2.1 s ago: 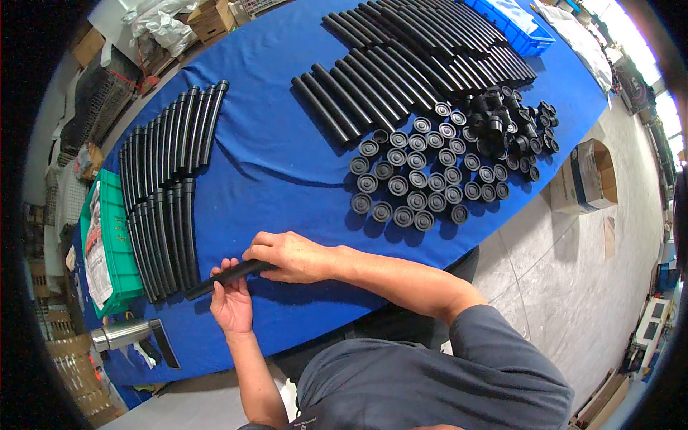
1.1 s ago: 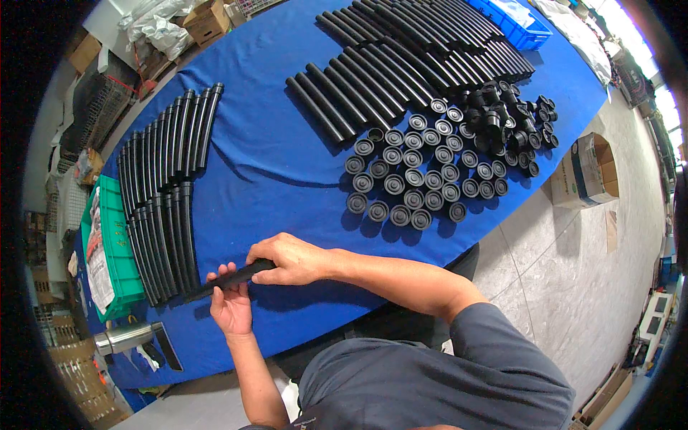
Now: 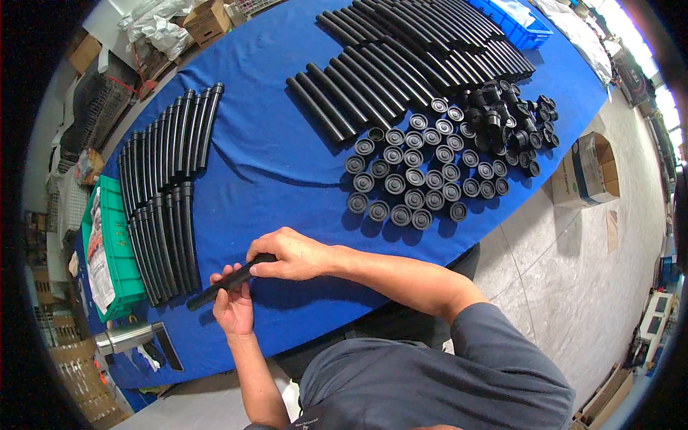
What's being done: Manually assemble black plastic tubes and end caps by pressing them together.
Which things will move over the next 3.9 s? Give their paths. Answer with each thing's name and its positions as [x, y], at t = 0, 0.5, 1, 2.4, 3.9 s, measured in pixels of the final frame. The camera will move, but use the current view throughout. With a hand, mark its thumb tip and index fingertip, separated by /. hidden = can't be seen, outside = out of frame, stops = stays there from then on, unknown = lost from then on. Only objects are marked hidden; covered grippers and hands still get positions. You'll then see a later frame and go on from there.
black plastic tube with end cap: [231, 281] [226, 283] [229, 281] [225, 280] [136, 161]
left hand: [221, 293]/[217, 275] [218, 289]/[213, 273] [218, 289]/[215, 273] [220, 291]/[217, 278] [144, 164]/[137, 163]
right hand: [262, 279]/[249, 257] [258, 284]/[248, 266] [263, 285]/[247, 263] [267, 252]/[265, 242] [269, 242]/[261, 221]

